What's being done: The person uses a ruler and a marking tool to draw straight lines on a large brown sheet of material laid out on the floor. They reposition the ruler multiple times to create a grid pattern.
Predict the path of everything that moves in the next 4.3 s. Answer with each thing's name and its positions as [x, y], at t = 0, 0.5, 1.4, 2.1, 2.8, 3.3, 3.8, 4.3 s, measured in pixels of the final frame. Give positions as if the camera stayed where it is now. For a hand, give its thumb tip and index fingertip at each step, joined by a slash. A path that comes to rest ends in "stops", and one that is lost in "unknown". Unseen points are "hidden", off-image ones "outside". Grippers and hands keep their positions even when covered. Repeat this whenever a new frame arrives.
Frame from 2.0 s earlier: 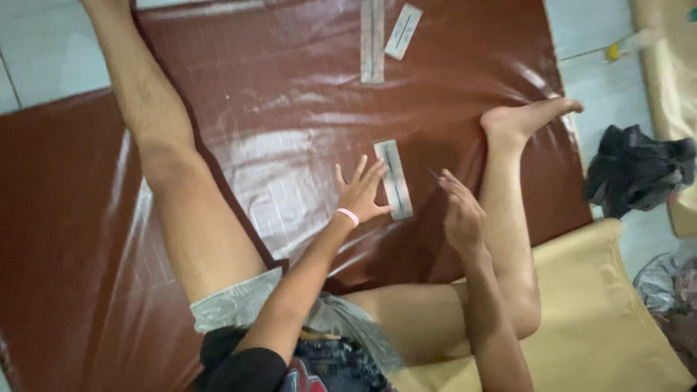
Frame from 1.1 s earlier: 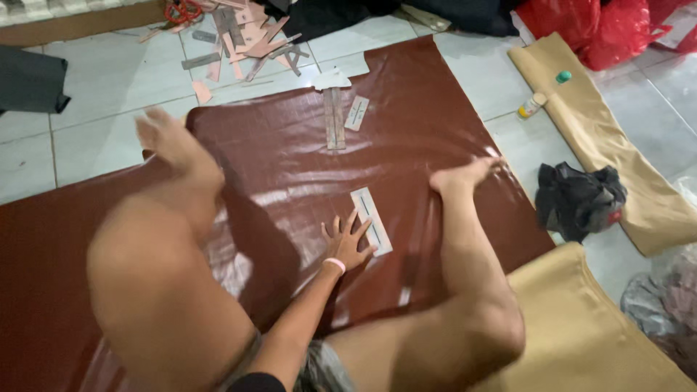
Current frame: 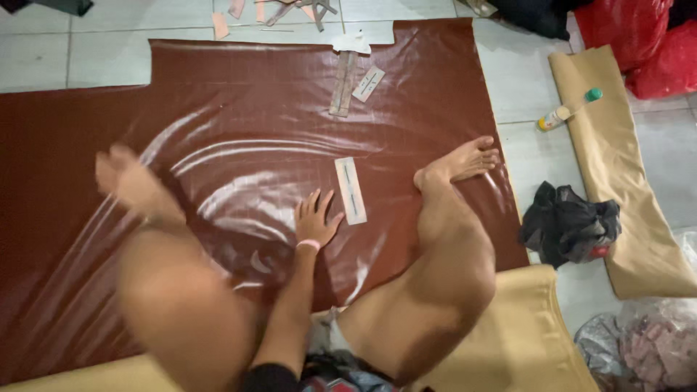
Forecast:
thin marking tool: hidden hidden hidden hidden hidden [406, 216] [388, 183] [360, 173]
left hand: [348, 209]/[335, 180] [368, 215]/[353, 186] [341, 199]/[326, 183] [339, 235]/[335, 200] [339, 236]/[336, 202] [343, 234]/[335, 204] [341, 237]/[340, 201] [340, 235]/[348, 191]
right hand: [450, 190]/[488, 193] [503, 311]/[537, 313] [364, 238]/[366, 205] [359, 241]/[360, 210] [358, 243]/[359, 212] [356, 240]/[359, 210] [386, 189]/[385, 185] [372, 182]/[361, 173]

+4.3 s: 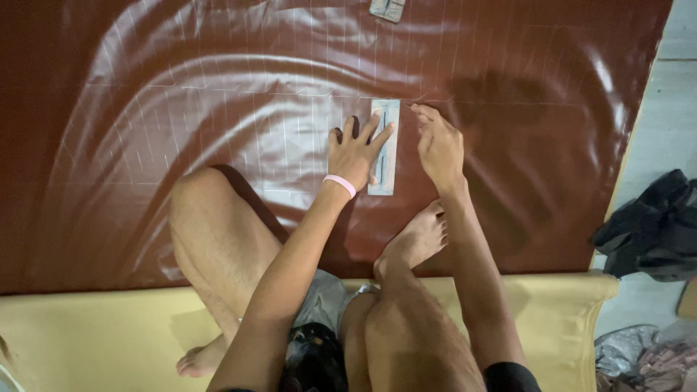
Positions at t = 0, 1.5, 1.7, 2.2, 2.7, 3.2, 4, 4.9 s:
slotted rectangular ruler template: [383, 147] [382, 145] [382, 144] [399, 152] [410, 146] stops
thin marking tool: [413, 106] [381, 192] [388, 165] [411, 173] [419, 183] [430, 183] [431, 163] [432, 132]
left hand: [371, 181]/[391, 125] [371, 185]/[374, 124] [372, 182]/[374, 121] [387, 193]/[398, 150] [400, 188]/[411, 145] unknown
right hand: [427, 122]/[415, 107] [395, 196]/[384, 191] [401, 187]/[390, 178] [427, 189]/[416, 178] [440, 193]/[432, 185] [452, 191]/[442, 183] [450, 171]/[440, 163] [439, 149]/[430, 133]

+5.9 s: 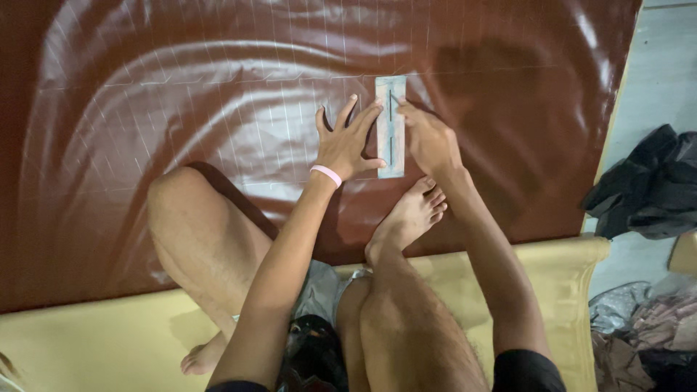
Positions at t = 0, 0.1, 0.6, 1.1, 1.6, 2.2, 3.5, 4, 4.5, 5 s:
slotted rectangular ruler template: [390, 126] [390, 126] [390, 126] [420, 124] stops
thin marking tool: [397, 102] [395, 127] [398, 170] [429, 166] [438, 159] [436, 159] [431, 177] [434, 179] [427, 114] [428, 176]
left hand: [382, 172]/[378, 108] [382, 171]/[378, 107] [383, 170]/[379, 109] [415, 167]/[421, 119] [411, 172]/[421, 120] [410, 173]/[420, 122] [409, 174]/[426, 123] [409, 174]/[427, 121] [410, 174]/[408, 106] [410, 175]/[408, 110]
right hand: [413, 121]/[403, 111] [405, 140]/[399, 133] [411, 184]/[401, 176] [455, 180]/[445, 172] [463, 172]/[453, 164] [461, 170]/[451, 163] [442, 202]/[433, 187] [445, 198]/[438, 186] [434, 133]/[425, 125] [436, 195]/[432, 180]

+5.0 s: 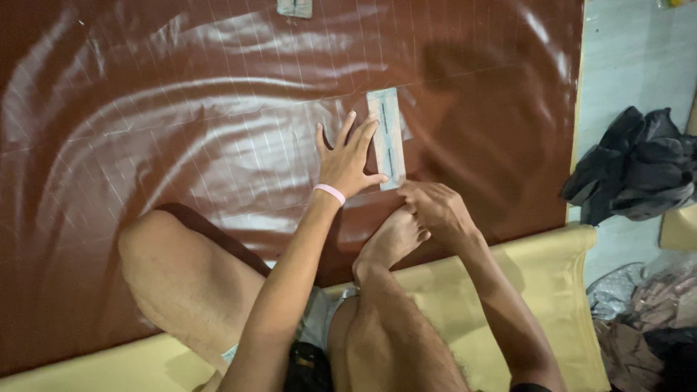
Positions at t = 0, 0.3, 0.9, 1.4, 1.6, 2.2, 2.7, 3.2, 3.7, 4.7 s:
slotted rectangular ruler template: [387, 138] [405, 140] [414, 135] [413, 135] [414, 135] [414, 136] [414, 135] [413, 133] [411, 135] [424, 137]
thin marking tool: [401, 185] [416, 175] [438, 178] [443, 159] [451, 126] [433, 194] [439, 169] [426, 149] [444, 139] [441, 179]
left hand: [385, 185]/[374, 122] [400, 185]/[408, 135] [410, 181]/[417, 132] [411, 182]/[418, 132] [412, 181]/[418, 131] [411, 182]/[417, 132] [410, 181]/[415, 130] [409, 179]/[399, 116] [408, 180]/[419, 131] [420, 182]/[432, 138]
right hand: [411, 203]/[405, 188] [433, 195]/[424, 179] [460, 188]/[450, 180] [459, 169]/[450, 161] [462, 132]/[456, 118] [445, 204]/[437, 193] [458, 179]/[448, 171] [442, 165]/[433, 155] [455, 157]/[447, 144] [463, 189]/[454, 182]

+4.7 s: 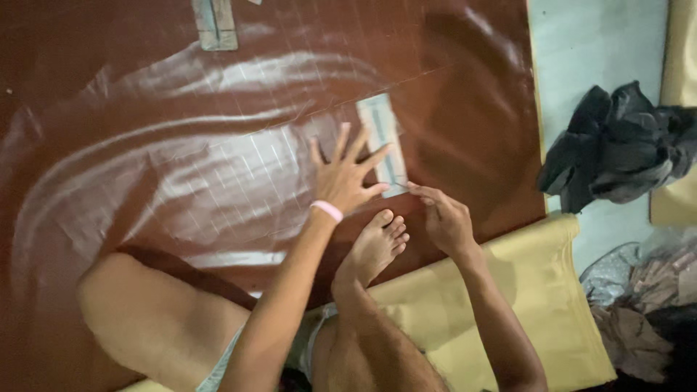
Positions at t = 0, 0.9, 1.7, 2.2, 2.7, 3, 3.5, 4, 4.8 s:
slotted rectangular ruler template: [383, 145] [399, 139] [399, 141] [400, 142] [400, 142] [401, 142] [414, 141] [430, 134] [432, 134]
thin marking tool: [405, 186] [432, 172] [415, 98] [410, 199] [410, 123] [416, 156] [442, 170] [456, 175] [457, 165]
left hand: [387, 191]/[391, 145] [402, 187]/[405, 141] [403, 186]/[405, 143] [402, 187]/[404, 143] [403, 190]/[385, 129] [404, 189]/[385, 130] [416, 189]/[416, 137] [431, 184]/[436, 132] [433, 184]/[437, 133]
right hand: [428, 194]/[418, 188] [461, 176]/[447, 172] [425, 119]/[417, 101] [437, 217]/[417, 200] [429, 142]/[417, 131] [428, 172]/[420, 162] [462, 188]/[453, 174] [480, 190]/[469, 180] [481, 175]/[471, 169]

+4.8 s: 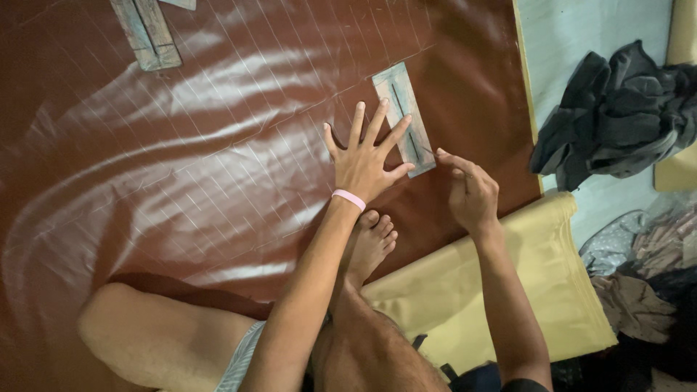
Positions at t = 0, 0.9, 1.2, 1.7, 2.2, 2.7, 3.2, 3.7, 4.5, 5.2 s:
slotted rectangular ruler template: [404, 120] [404, 119] [404, 120] [406, 119] [401, 118] [405, 118] [332, 96] [444, 106] [445, 103] [424, 96]
thin marking tool: [432, 154] [426, 93] [418, 88] [425, 177] [402, 90] [427, 164] hidden hidden hidden hidden
left hand: [411, 172]/[409, 119] [413, 170]/[409, 118] [412, 171]/[408, 117] [411, 168]/[408, 117] [412, 171]/[384, 106] [412, 171]/[405, 111] [335, 105]/[317, 111] [435, 136]/[416, 104] [379, 142]/[361, 132] [423, 146]/[402, 88]
right hand: [458, 162]/[447, 157] [443, 104]/[433, 91] [430, 110]/[423, 93] [450, 192]/[433, 179] [419, 115]/[414, 105] [447, 183]/[433, 170] [500, 172]/[508, 164] [482, 159]/[496, 146] [520, 105]/[524, 73] [446, 140]/[442, 87]

